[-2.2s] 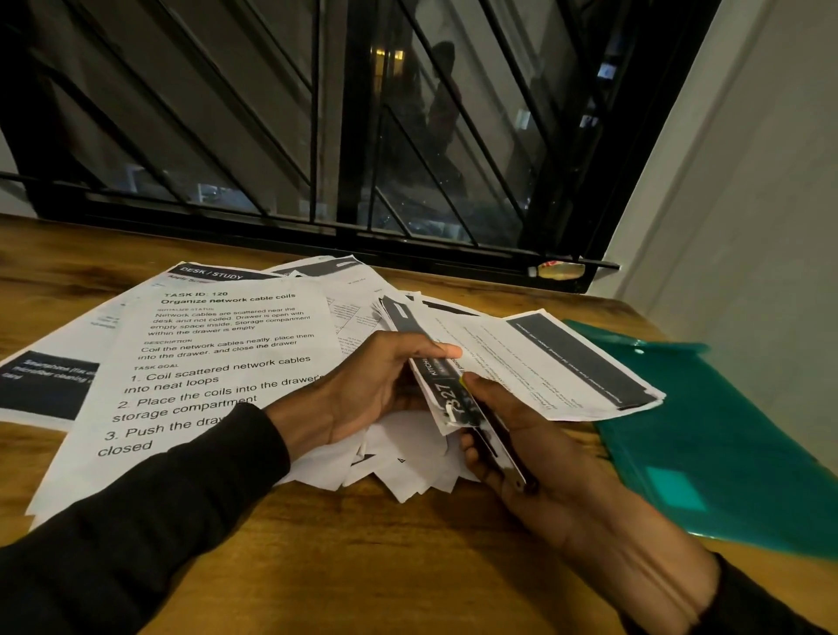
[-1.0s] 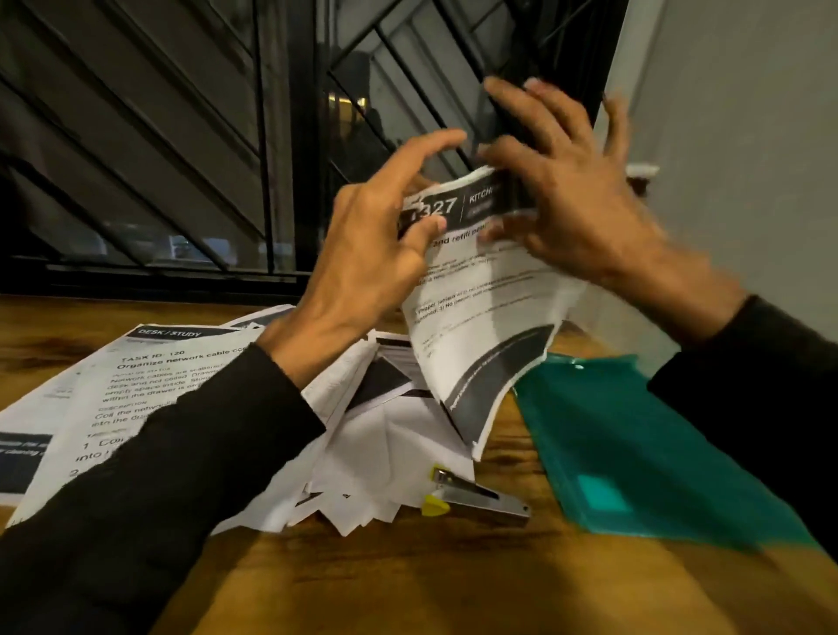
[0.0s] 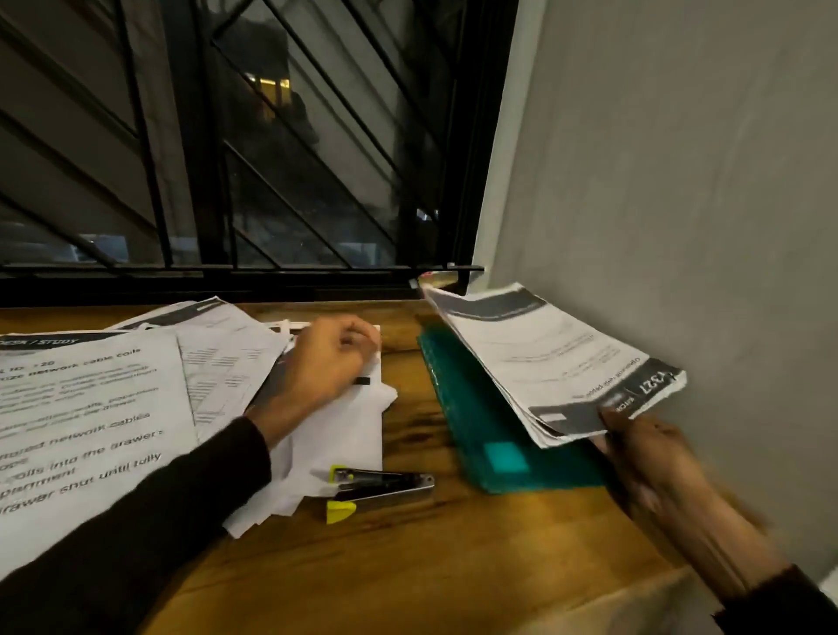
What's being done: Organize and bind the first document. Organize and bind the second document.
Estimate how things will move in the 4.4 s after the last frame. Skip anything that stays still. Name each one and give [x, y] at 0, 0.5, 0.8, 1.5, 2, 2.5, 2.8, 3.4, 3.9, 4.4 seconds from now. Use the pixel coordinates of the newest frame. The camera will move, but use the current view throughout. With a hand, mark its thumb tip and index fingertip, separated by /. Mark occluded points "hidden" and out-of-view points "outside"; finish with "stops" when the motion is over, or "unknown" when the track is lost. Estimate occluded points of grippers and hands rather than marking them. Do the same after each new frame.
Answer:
stapled paper packet numbered 1327: [550, 360] [517, 363] [525, 363] [479, 364] stops
green plastic folder: [491, 426] [507, 444] [487, 420] [444, 388] stops
network cable task sheet: [79, 426] [79, 426] [79, 426] [79, 426] [79, 426] [183, 429] [187, 427] [219, 422] [265, 414] [269, 405]
3793 frozen food task sheet: hidden hidden hidden hidden hidden hidden hidden [54, 492] [78, 473] [39, 453]
Desk/Study screen protector sheet: [46, 342] [46, 342] [46, 342] [46, 342] [46, 342] [46, 342] [46, 342] outside [8, 364] outside
left hand: [367, 340]/[380, 340] [497, 463]/[492, 409] [498, 450]/[474, 394] [346, 383]/[336, 377] [243, 383]/[245, 376] [135, 376]/[95, 361] [144, 376]/[82, 351] [38, 364]/[27, 359] [3, 377]/outside outside
right hand: [593, 409]/[586, 398] [562, 400]/[556, 389] [558, 406]/[555, 400] [459, 415]/[462, 415] [244, 382]/[250, 371] [319, 388]/[326, 392] [338, 365]/[344, 366] [233, 405]/[297, 334] [271, 397]/[314, 332] [271, 395]/[309, 338]

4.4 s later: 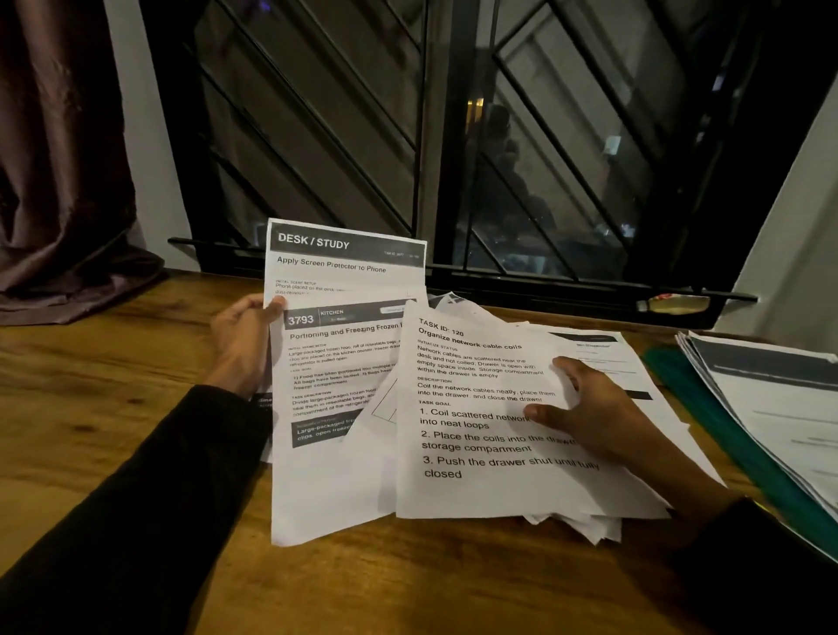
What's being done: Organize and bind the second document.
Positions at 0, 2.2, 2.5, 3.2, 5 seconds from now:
network cable task sheet: [508, 412] [630, 415] stops
3793 frozen food task sheet: [338, 406] hidden [302, 328] [330, 342] [316, 388]
Desk/Study screen protector sheet: [343, 281] [290, 421] stops
sheet with printed table: [382, 403] [458, 395] [454, 387] [540, 332] [406, 328]
right hand: [520, 404]/[556, 351] [458, 430]/[466, 361] [424, 502]/[438, 404] [570, 312]/[548, 327] [543, 374]/[547, 359]

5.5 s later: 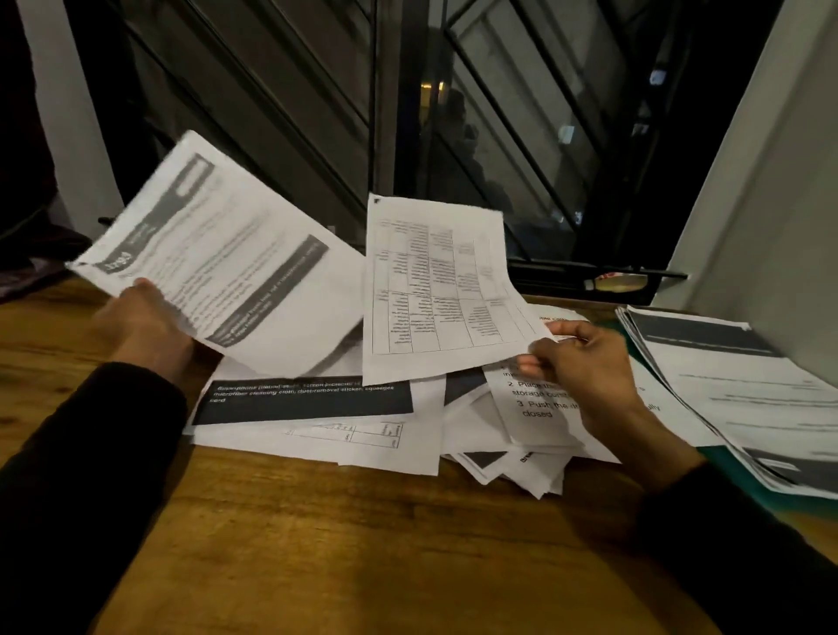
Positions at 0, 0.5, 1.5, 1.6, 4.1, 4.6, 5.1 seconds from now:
3793 frozen food task sheet: [293, 327] [313, 288] [361, 343] [355, 334] hidden hidden [332, 299]
sheet with printed table: [439, 288] [415, 364] stops
essential oil task sheet: hidden hidden [464, 400] [474, 379] hidden hidden [475, 393]
tape dispenser task sheet: hidden hidden hidden hidden [476, 363] [517, 366] [580, 371]
right hand: [530, 346]/[541, 329] [423, 404]/[432, 366] [498, 398]/[484, 397] [507, 369]/[501, 379] [482, 370]/[512, 322] unknown

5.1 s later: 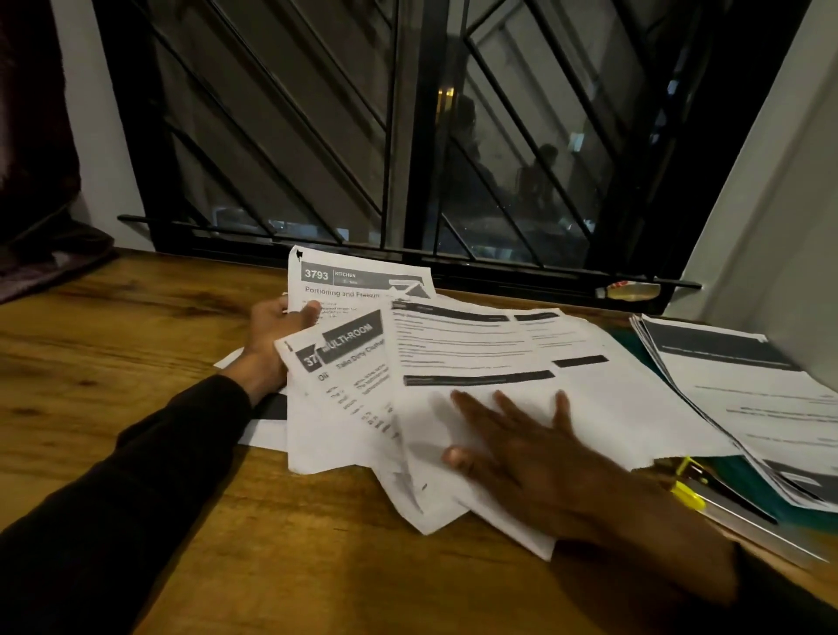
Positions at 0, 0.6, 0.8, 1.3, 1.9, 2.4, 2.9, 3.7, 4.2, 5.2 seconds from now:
3793 frozen food task sheet: [347, 301] [352, 305] [344, 270] [343, 266] [356, 250] [273, 228] [181, 203] [359, 226] [389, 244] [291, 273]
3779 oil bottle task sheet: [334, 399] [385, 410] [366, 388] [364, 384] [353, 367] [343, 332] [334, 299] [431, 420] [443, 444] [527, 359]
Multi-room laundry task sheet: [367, 373] [425, 378] [423, 355] [422, 354] [426, 340] [438, 353] [472, 386] stops
essential oil task sheet: [491, 399] [542, 385] [556, 376] [556, 376] [583, 387] stops
tape dispenser task sheet: [602, 380] [659, 385] [666, 380] [682, 376] stops
left hand: [321, 306]/[325, 309] [359, 354]/[366, 321] [337, 323]/[336, 291] [335, 316]/[334, 292] [337, 302]/[342, 278] unknown
right hand: [456, 446]/[454, 382] [491, 387]/[498, 392] [505, 380]/[515, 395] [495, 389]/[511, 387] [397, 401]/[423, 347] [415, 397]/[439, 374] [515, 297]/[486, 319] [537, 345]/[526, 342] [499, 372]/[500, 356] [594, 342]/[592, 335]

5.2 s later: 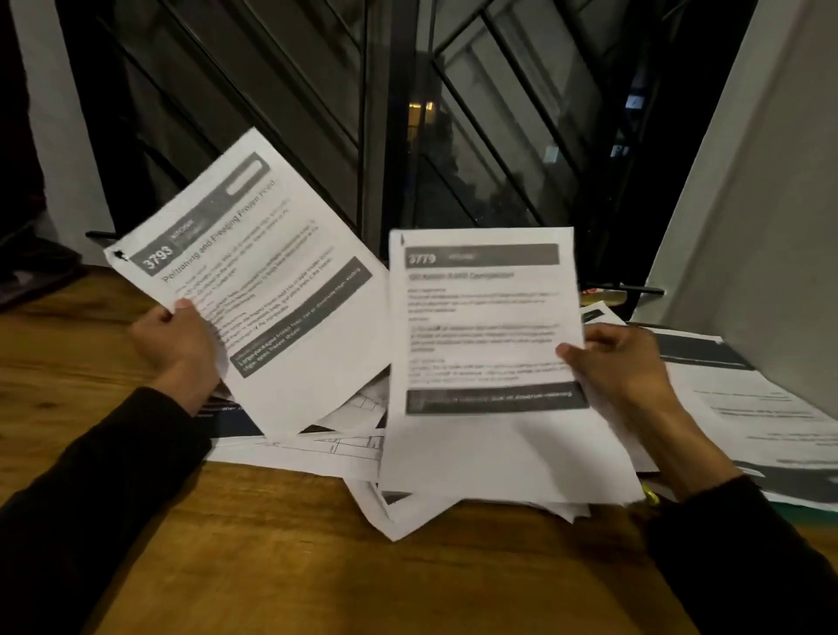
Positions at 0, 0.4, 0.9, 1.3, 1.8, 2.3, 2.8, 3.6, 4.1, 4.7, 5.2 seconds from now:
3793 frozen food task sheet: [262, 288] [286, 301] [370, 381] [341, 366] [338, 357] [337, 356] [335, 356] [332, 352] [269, 321] [200, 287] [235, 287]
3779 oil bottle task sheet: [495, 367] [561, 323] [390, 236] [307, 238] [294, 231] [288, 226] [282, 225] [276, 225] [200, 226] [113, 228] [124, 229]
essential oil task sheet: [546, 392] [546, 392] [546, 392] [548, 395] [550, 361] [540, 347] [487, 460] [487, 460] [487, 460] [513, 424] [525, 422]
tape dispenser task sheet: [633, 378] [633, 378] [633, 378] [617, 338] [604, 350] [591, 361] [580, 372] [573, 324] [562, 363] [582, 346] [582, 346]
left hand: [191, 302]/[209, 303] [211, 294]/[222, 302] [313, 315]/[323, 319] [273, 321]/[279, 327] [267, 319]/[277, 319] [268, 315]/[278, 314] stops
right hand: [557, 348]/[554, 342] [633, 315]/[634, 309] [454, 348]/[441, 330] [557, 402]/[602, 377] [599, 368]/[597, 362] [577, 360]/[576, 343] [590, 358]/[621, 349] [642, 350]/[640, 351] [625, 369]/[639, 366] [444, 447]/[451, 399] [329, 424]/[352, 410]

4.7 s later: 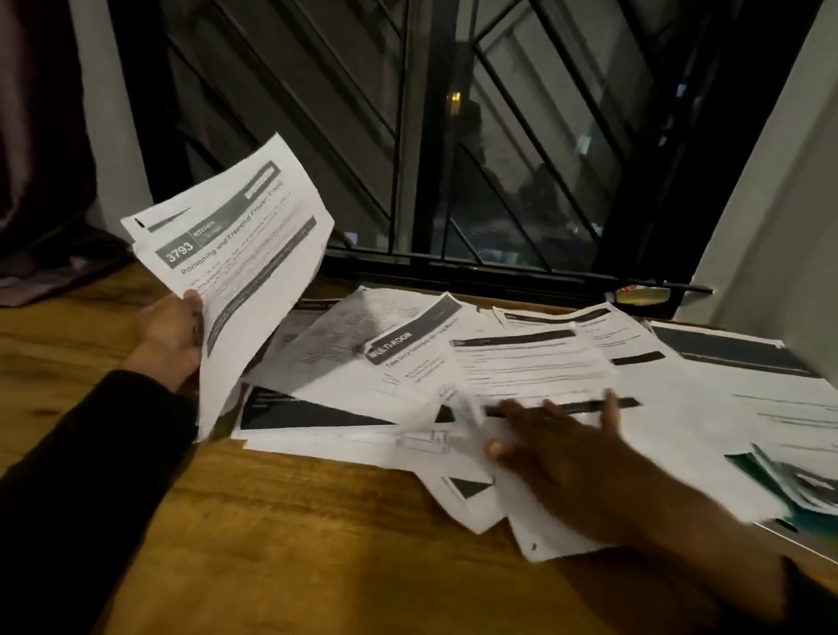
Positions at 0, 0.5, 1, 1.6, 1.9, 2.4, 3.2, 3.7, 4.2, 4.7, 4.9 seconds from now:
3793 frozen food task sheet: [242, 275] [276, 276] [292, 289] [294, 279] [302, 286] [311, 303] [296, 329] [285, 335] [237, 302] [226, 282] [225, 278]
Desk/Study screen protector sheet: [301, 406] [301, 406] [301, 406] [301, 406] [301, 406] [301, 406] [301, 406] [301, 406] [301, 406] [301, 406] [332, 313]
sheet with printed table: [340, 354] [340, 354] [345, 387] [521, 178] [551, 336] [488, 456] [478, 416] [467, 407] [521, 394] [518, 379] [518, 379]
3779 oil bottle task sheet: [164, 216] [174, 217] [202, 216] [203, 205] [221, 208] [238, 215] [240, 219] [233, 223] [167, 211] [151, 212] [147, 211]
essential oil task sheet: [576, 426] [602, 426] stops
left hand: [197, 292]/[207, 294] [200, 290]/[208, 291] [226, 295]/[236, 293] [237, 288]/[251, 280] [246, 291]/[259, 284] [255, 297]/[263, 295] [257, 300]/[269, 297] [214, 312]/[235, 311] [188, 296]/[199, 298] [186, 290]/[196, 286] [185, 287]/[197, 284]
right hand: [491, 444]/[493, 396] [372, 416]/[392, 401] [384, 415]/[407, 411] [643, 18]/[640, 67] [464, 211]/[454, 212] [497, 403]/[497, 355] [465, 336]/[460, 287] [515, 419]/[579, 336] [578, 378]/[584, 303] [331, 476]/[319, 461] [306, 390]/[297, 390]

